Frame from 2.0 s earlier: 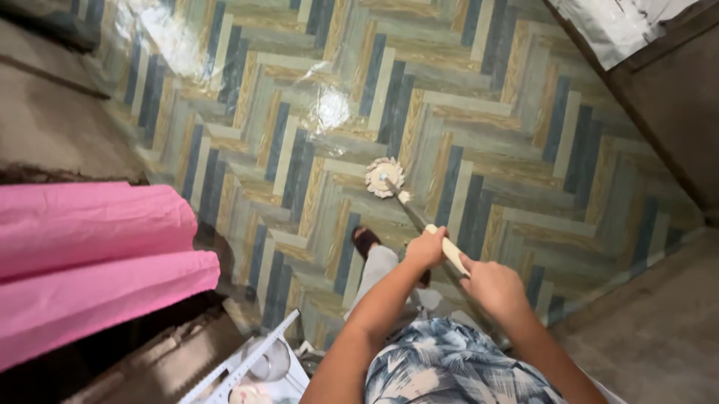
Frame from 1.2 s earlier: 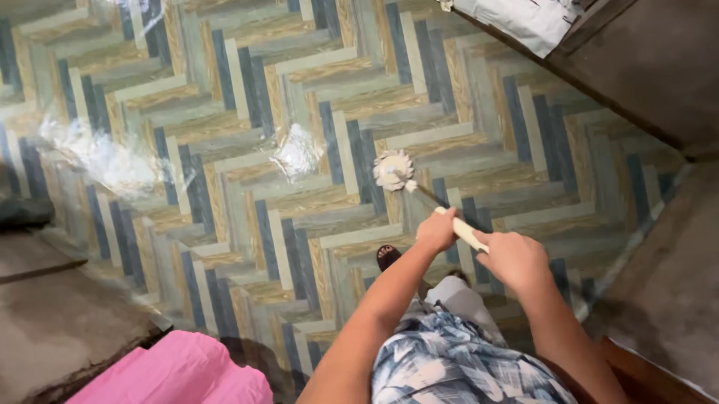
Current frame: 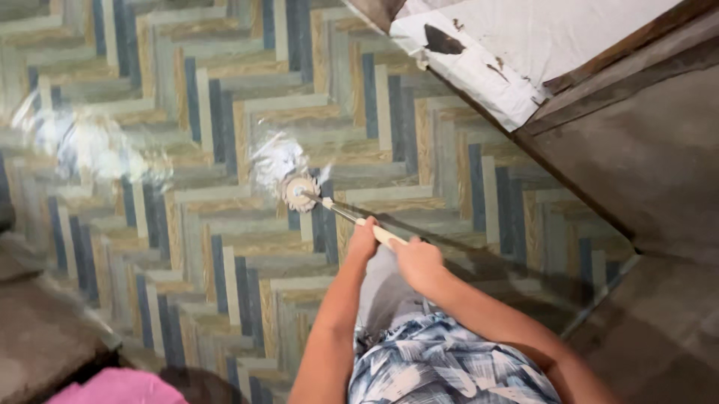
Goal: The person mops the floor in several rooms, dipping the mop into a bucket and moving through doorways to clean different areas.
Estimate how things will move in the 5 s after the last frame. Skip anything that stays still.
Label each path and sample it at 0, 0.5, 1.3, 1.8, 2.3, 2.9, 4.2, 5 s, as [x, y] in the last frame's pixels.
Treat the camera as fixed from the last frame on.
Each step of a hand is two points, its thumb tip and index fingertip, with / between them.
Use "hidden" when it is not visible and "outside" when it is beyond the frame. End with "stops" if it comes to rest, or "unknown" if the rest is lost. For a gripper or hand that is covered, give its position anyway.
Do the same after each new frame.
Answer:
spin mop with round white head and cream handle: [342, 211] [422, 144] [464, 164] [491, 254] [516, 226] [534, 240] [587, 355] [629, 377]
left hand: [380, 238]/[374, 224] [439, 195]/[442, 182] [447, 222]/[459, 213] [457, 331]/[466, 309] [479, 291]/[497, 267] [480, 299]/[511, 285] outside/[529, 402] outside
right hand: [403, 253]/[392, 241] [459, 207]/[459, 184] [458, 248]/[465, 236] [485, 359]/[497, 335] [498, 310]/[504, 296] [497, 311]/[505, 300] outside outside

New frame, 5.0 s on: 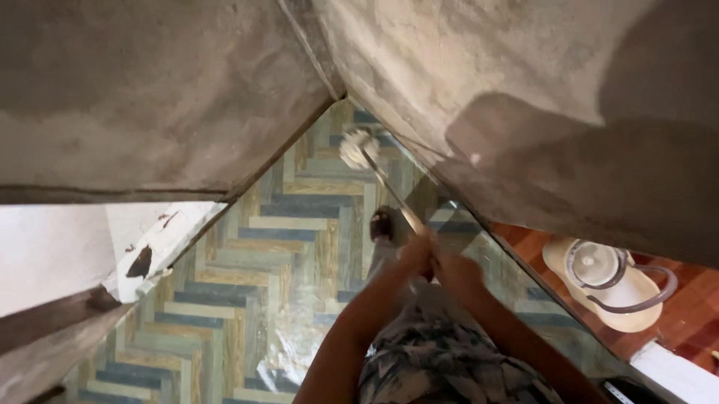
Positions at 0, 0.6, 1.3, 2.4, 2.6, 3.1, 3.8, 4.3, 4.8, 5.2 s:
spin mop with round white head and cream handle: [389, 189] [400, 169] [460, 256] [267, 211] [242, 236] [360, 234] [306, 337] [387, 316] [407, 343] [482, 336]
left hand: [430, 247]/[430, 225] [449, 236]/[446, 217] [491, 306]/[487, 295] [301, 270]/[306, 257] [283, 278]/[287, 265] [407, 269]/[401, 247] [356, 342]/[346, 331] [422, 345]/[417, 323] [453, 359]/[449, 340] [511, 366]/[509, 344]
right hand: [431, 263]/[435, 253] [447, 237]/[443, 218] [503, 341]/[506, 331] [300, 288]/[301, 277] [277, 292]/[271, 279] [403, 300]/[394, 276] [360, 380]/[358, 373] outside/[421, 388] outside/[465, 388] outside/[536, 395]

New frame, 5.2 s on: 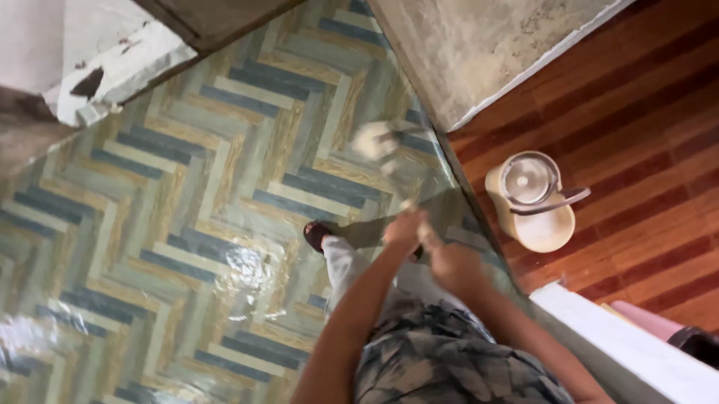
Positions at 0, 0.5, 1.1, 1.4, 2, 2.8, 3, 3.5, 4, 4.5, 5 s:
spin mop with round white head and cream handle: [398, 183] [405, 199] [296, 283] [313, 288] [212, 188] [219, 167] [230, 233] [173, 231] [200, 296] [172, 280] [160, 287]
left hand: [418, 234]/[423, 216] [438, 234]/[434, 216] [350, 300]/[343, 281] [363, 306]/[364, 291] [277, 245]/[247, 218] [278, 217]/[273, 200] [299, 266]/[299, 257] [225, 263]/[217, 248] [272, 342]/[264, 321] [236, 307]/[234, 303] [210, 286]/[215, 281]
right hand: [437, 254]/[425, 223] [458, 255]/[447, 241] [368, 337]/[355, 322] [372, 359]/[366, 337] [268, 221]/[266, 212] [266, 224]/[262, 210] [281, 291]/[260, 274] [219, 279]/[219, 269] [242, 366]/[236, 343] [222, 339]/[223, 327] [203, 320]/[193, 307]

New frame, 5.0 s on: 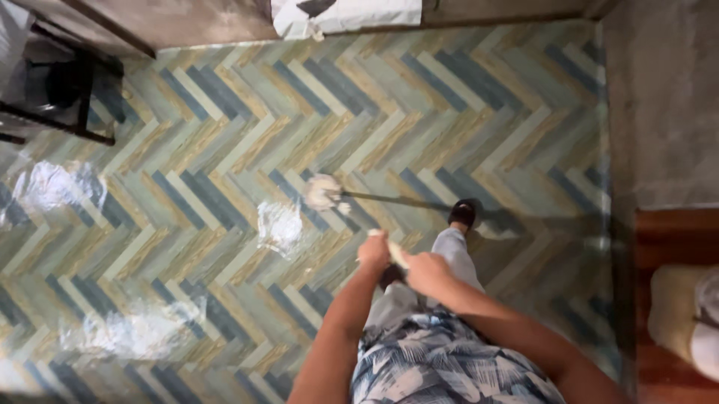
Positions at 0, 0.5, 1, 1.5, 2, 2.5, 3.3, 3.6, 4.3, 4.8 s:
spin mop with round white head and cream handle: [356, 219] [474, 140] [377, 100] [456, 48] [381, 99] [527, 97] [520, 199] [459, 285] [587, 224] [514, 326]
left hand: [385, 239]/[387, 237] [508, 164]/[507, 158] [411, 136]/[409, 128] [474, 108]/[478, 94] [417, 137]/[413, 127] [545, 144]/[544, 131] [540, 234]/[538, 218] [494, 302]/[484, 287] [609, 240]/[601, 227] [545, 312]/[529, 305]
right hand: [411, 273]/[399, 255] [555, 172]/[546, 157] [442, 123]/[430, 121] [501, 72]/[500, 64] [451, 111]/[442, 111] [606, 135]/[599, 118] [604, 265]/[583, 246] [550, 325]/[531, 320] [709, 277]/[672, 261] [627, 331]/[602, 330]

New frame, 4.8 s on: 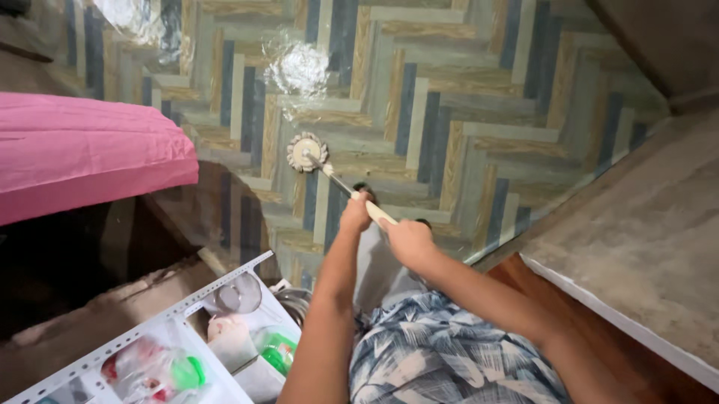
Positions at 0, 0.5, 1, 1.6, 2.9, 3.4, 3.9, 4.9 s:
spin mop with round white head and cream handle: [340, 183] [408, 166] [366, 114] [325, 148] [241, 209] [264, 156] [250, 155] [342, 248]
left hand: [374, 213]/[371, 200] [430, 208]/[433, 197] [395, 187]/[392, 144] [365, 226]/[348, 192] [292, 229]/[289, 223] [331, 165]/[324, 146] [309, 149]/[301, 142] [384, 213]/[375, 226]
right hand: [396, 236]/[384, 225] [444, 253]/[444, 228] [405, 201]/[395, 172] [380, 212]/[366, 191] [292, 254]/[284, 240] [321, 164]/[315, 156] [298, 135]/[295, 136] [408, 217]/[386, 221]

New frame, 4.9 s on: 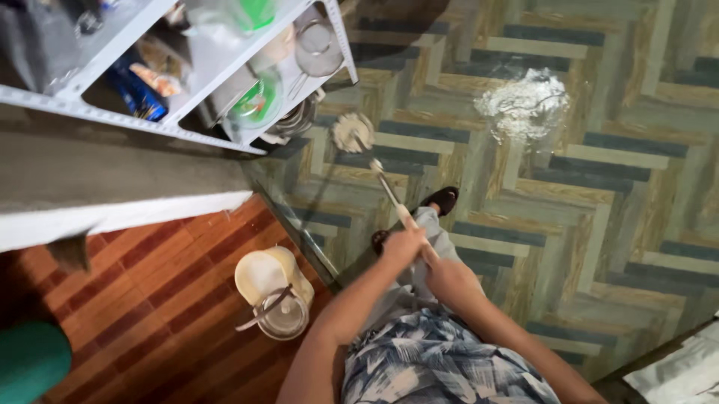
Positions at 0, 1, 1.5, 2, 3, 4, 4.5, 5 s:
spin mop with round white head and cream handle: [388, 186] [382, 181] [402, 194] [327, 217] [419, 364] [476, 276] [409, 277] [369, 259]
left hand: [419, 228]/[404, 216] [445, 201]/[440, 185] [452, 221]/[446, 217] [375, 235]/[360, 220] [481, 359]/[466, 352] [526, 263]/[520, 246] [468, 271]/[455, 263] [424, 264]/[413, 254]
right hand: [431, 269]/[425, 243] [460, 223]/[456, 211] [473, 240]/[461, 229] [389, 246]/[378, 233] [516, 401]/[479, 378] [605, 297]/[563, 278] [507, 292]/[480, 278] [445, 297]/[426, 281]

